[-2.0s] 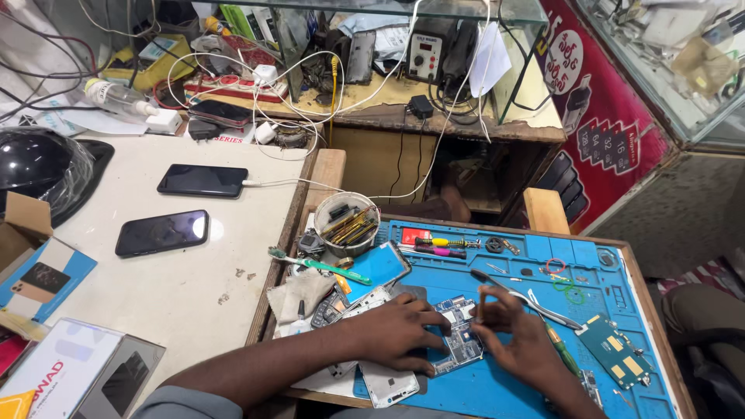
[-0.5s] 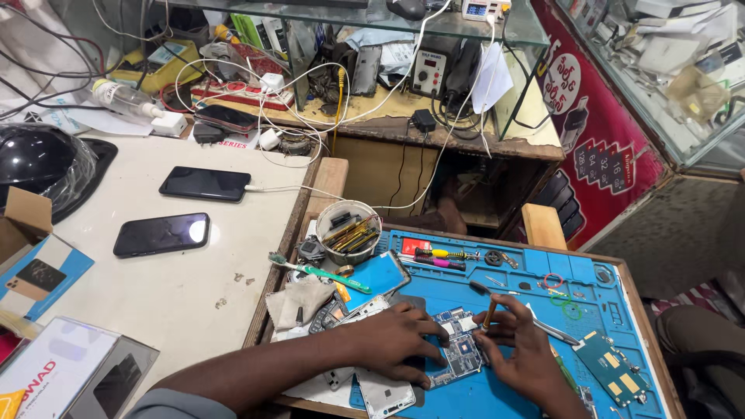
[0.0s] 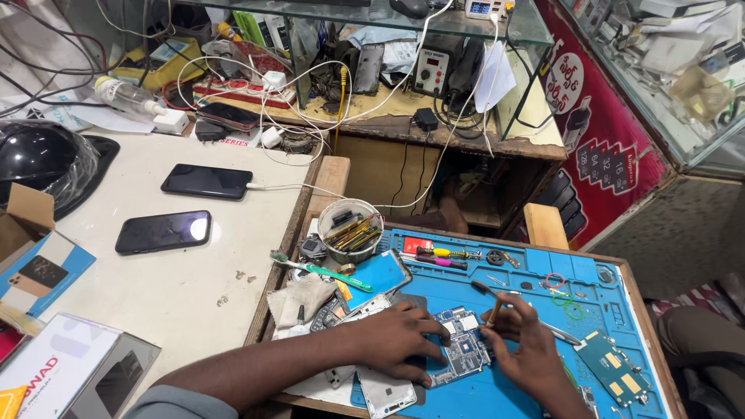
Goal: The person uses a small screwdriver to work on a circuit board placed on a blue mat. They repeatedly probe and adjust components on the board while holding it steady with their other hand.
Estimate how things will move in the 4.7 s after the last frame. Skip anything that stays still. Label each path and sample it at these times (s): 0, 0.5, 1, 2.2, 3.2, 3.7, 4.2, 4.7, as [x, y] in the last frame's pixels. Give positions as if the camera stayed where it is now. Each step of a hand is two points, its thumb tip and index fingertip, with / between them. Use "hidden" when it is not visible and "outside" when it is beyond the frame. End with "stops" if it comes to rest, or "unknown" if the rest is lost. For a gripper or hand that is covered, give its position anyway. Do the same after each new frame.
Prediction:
small orange screwdriver: [492, 314] [489, 314] [492, 314] [481, 320] stops
right hand: [484, 334]/[501, 292] [481, 338]/[496, 292] [485, 335]/[497, 289] [481, 343]/[485, 302] stops

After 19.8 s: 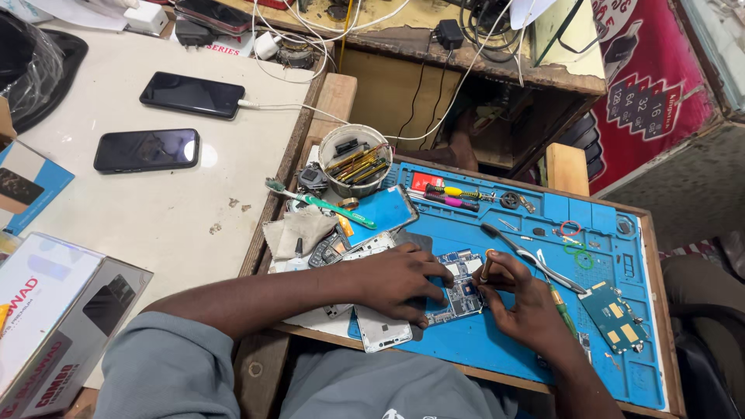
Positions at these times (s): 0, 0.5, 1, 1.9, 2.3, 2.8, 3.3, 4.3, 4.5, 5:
small orange screwdriver: [485, 269] [486, 268] [486, 267] [487, 266] [481, 269] [488, 268] [485, 269] [484, 283] [488, 297] [493, 302]
right hand: [483, 291]/[492, 249] [483, 291]/[491, 248] [482, 290]/[492, 248] [482, 286]/[495, 248] [478, 289]/[491, 252] [480, 287]/[504, 254] [477, 290]/[497, 263] [472, 293]/[495, 267] [467, 303]/[472, 280] [467, 302]/[468, 287]

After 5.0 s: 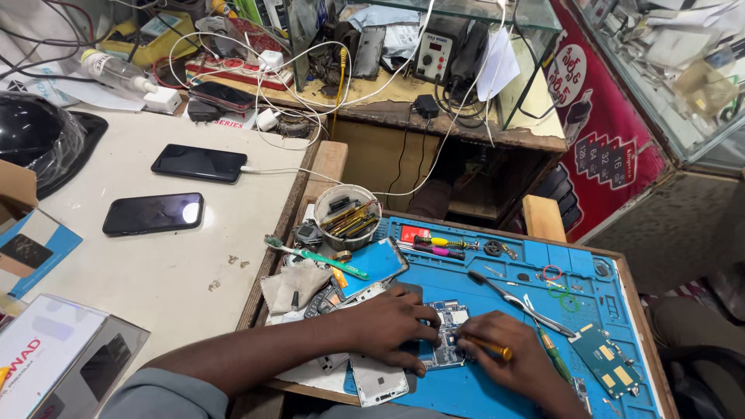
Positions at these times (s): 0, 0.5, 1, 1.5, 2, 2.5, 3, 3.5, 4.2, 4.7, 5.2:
small orange screwdriver: [489, 347] [488, 359] [483, 372] stops
left hand: [420, 380]/[432, 344] [419, 380]/[431, 343] [419, 384]/[444, 329] [418, 388]/[447, 329] [420, 387]/[450, 328] [417, 388]/[449, 330] [419, 390]/[450, 330] [418, 389]/[449, 331] [418, 387]/[433, 326] stops
right hand: [463, 348]/[464, 332] [459, 361]/[459, 348] [457, 374]/[453, 358] [455, 374]/[450, 357] [456, 372]/[448, 355] [458, 376]/[448, 363] [460, 377]/[451, 364] [461, 370]/[452, 358] [454, 375]/[449, 365] [457, 369]/[449, 354] [458, 371]/[444, 349]

